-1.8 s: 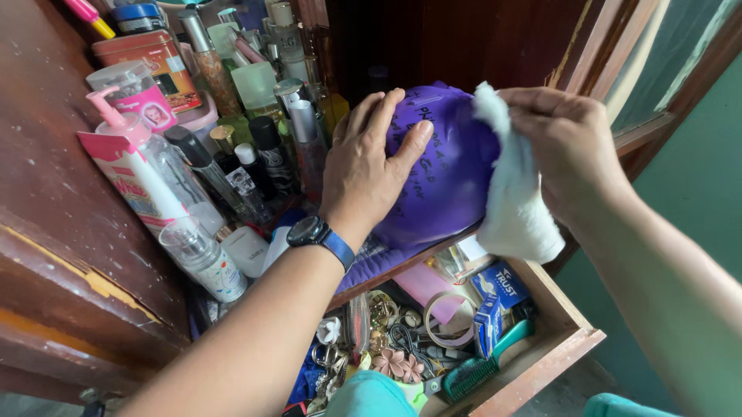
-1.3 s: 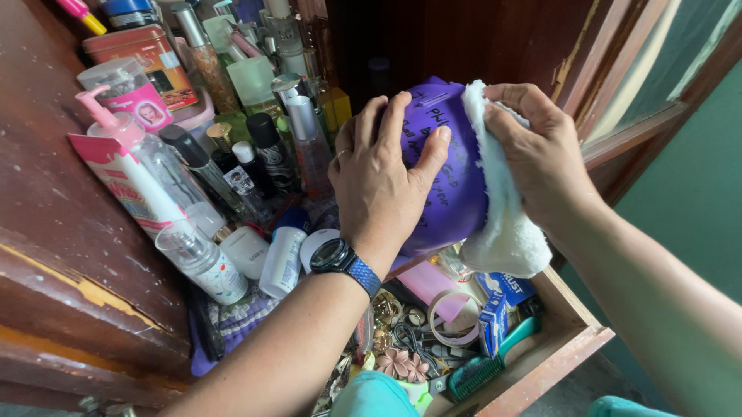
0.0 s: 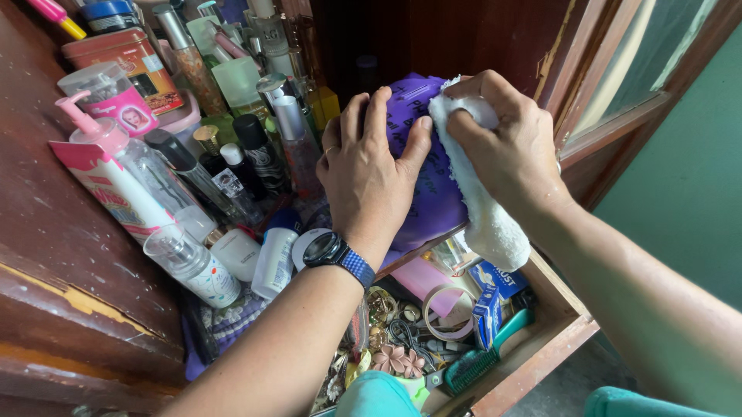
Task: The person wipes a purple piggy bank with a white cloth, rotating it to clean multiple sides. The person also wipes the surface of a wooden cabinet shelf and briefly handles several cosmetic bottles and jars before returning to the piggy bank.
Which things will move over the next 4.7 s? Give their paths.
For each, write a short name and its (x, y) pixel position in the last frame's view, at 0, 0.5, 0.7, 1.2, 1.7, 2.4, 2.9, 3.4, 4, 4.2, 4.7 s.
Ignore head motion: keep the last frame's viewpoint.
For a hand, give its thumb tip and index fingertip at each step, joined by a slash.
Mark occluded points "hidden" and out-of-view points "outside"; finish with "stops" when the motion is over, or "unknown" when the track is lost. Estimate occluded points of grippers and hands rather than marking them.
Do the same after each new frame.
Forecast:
purple piggy bank: (415, 160) (419, 157) (420, 157) (421, 155) (420, 154) (436, 155) (438, 152) (434, 152) (425, 154) (430, 153) (436, 149)
white cloth: (485, 197) (491, 193) (489, 190) (472, 206) (464, 203) (452, 253) (445, 254) (458, 251) (479, 191) (479, 204) (481, 216)
left hand: (428, 125)/(386, 91) (429, 126)/(387, 88) (430, 125)/(388, 87) (427, 125)/(385, 91) (425, 123)/(381, 89) (432, 124)/(388, 90) (432, 122)/(389, 87) (430, 121)/(387, 87) (430, 122)/(387, 89) (430, 120)/(387, 89) (404, 114)/(391, 99)
right hand: (455, 118)/(454, 92) (448, 107)/(461, 86) (447, 89)/(462, 79) (482, 117)/(483, 104) (473, 107)/(477, 107) (517, 158)/(484, 149) (506, 160)/(478, 151) (492, 173)/(471, 171) (487, 101)/(478, 103) (519, 96)/(478, 111) (512, 107)/(481, 114)

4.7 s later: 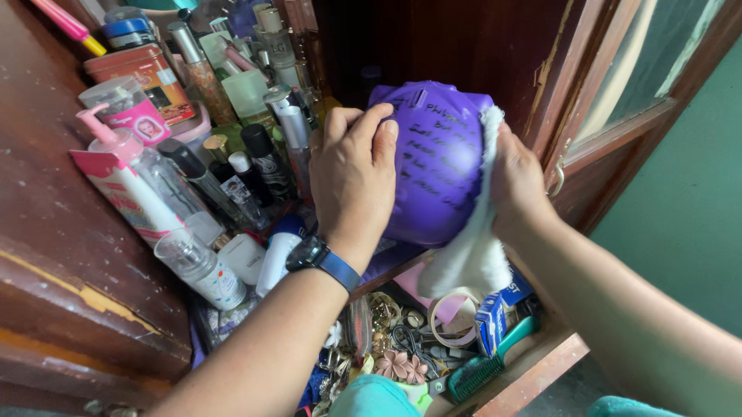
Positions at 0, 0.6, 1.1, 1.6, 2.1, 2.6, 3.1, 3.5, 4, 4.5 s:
purple piggy bank: (429, 161) (416, 164) (420, 164) (415, 160) (430, 163) (431, 164) (422, 157) (420, 158) (408, 162) (423, 156)
white cloth: (475, 226) (488, 224) (469, 246) (438, 268) (461, 254) (474, 248) (449, 244) (450, 249) (459, 216) (465, 252)
left hand: (396, 127)/(385, 113) (408, 161)/(377, 132) (427, 162)/(382, 124) (424, 169)/(375, 130) (392, 146)/(351, 120) (388, 147)/(356, 118) (421, 167)/(362, 131) (402, 141)/(342, 107) (397, 155)/(339, 117) (368, 150)/(343, 111)
right hand: (503, 120)/(476, 127) (481, 102)/(465, 100) (505, 122)/(478, 126) (509, 170)/(467, 168) (522, 147)/(479, 148) (528, 134)/(484, 141) (481, 170)/(492, 153) (482, 178)/(464, 175) (474, 120)/(479, 99) (500, 147)/(477, 157)

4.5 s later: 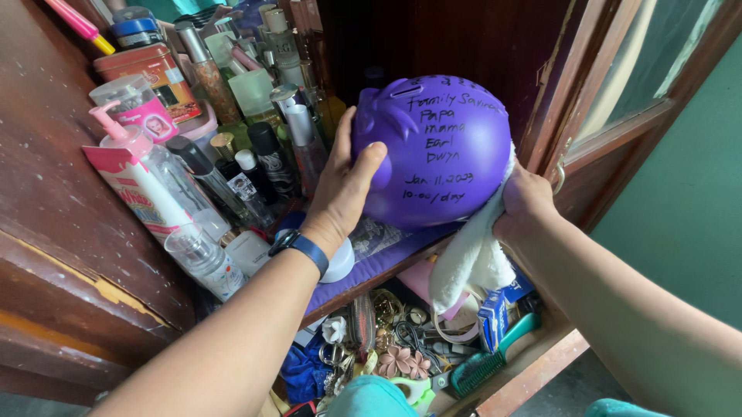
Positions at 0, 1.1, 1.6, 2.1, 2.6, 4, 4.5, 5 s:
purple piggy bank: (432, 151) (414, 147) (411, 153) (398, 149) (356, 148) (383, 142) (378, 159) (393, 151)
white cloth: (473, 246) (476, 176) (470, 180) (476, 199) (460, 235) (479, 179) (486, 197) (493, 216)
left hand: (381, 143)/(355, 106) (431, 146)/(357, 111) (435, 145)/(359, 108) (442, 179)/(362, 133) (397, 187)/(356, 148) (361, 141)/(310, 186) (340, 141)/(292, 184) (348, 134)/(304, 165)
right hand: (508, 141)/(484, 152) (424, 103)/(458, 74) (402, 102)/(438, 73) (446, 77)/(450, 76) (471, 148)/(458, 161) (428, 121)/(420, 113) (386, 126)/(375, 123) (462, 162)/(443, 151)

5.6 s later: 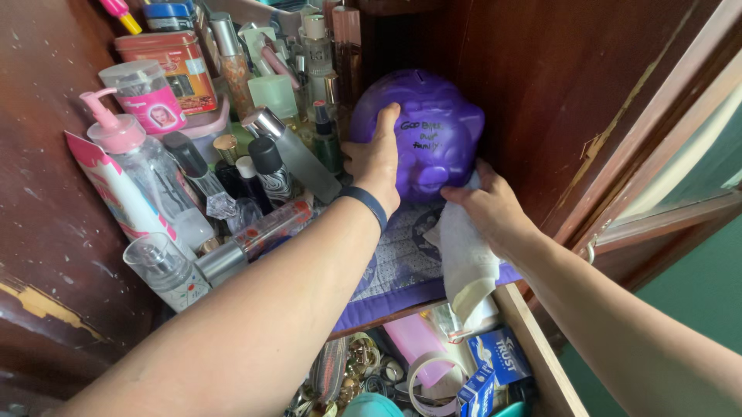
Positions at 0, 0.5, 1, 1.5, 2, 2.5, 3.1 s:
purple piggy bank: (417, 134) (411, 139) (390, 161) stops
white cloth: (468, 249) (405, 321) (402, 340) (419, 320) (411, 349) (412, 386) (346, 335)
small round white jar: (287, 303) (287, 303) (287, 303) (287, 303) (291, 328) (324, 291) hidden
left hand: (396, 105)/(343, 147) (388, 106)/(345, 167) (310, 278)/(307, 254) (252, 355)/(246, 341) (306, 367)/(286, 324) (282, 276)/(317, 278) (317, 276)/(358, 277)
right hand: (444, 188)/(466, 156) (410, 282)/(388, 250) (389, 284)/(368, 271) (410, 268)/(391, 251) (403, 291)/(380, 276) (405, 304)/(388, 275) (343, 311)/(335, 276)

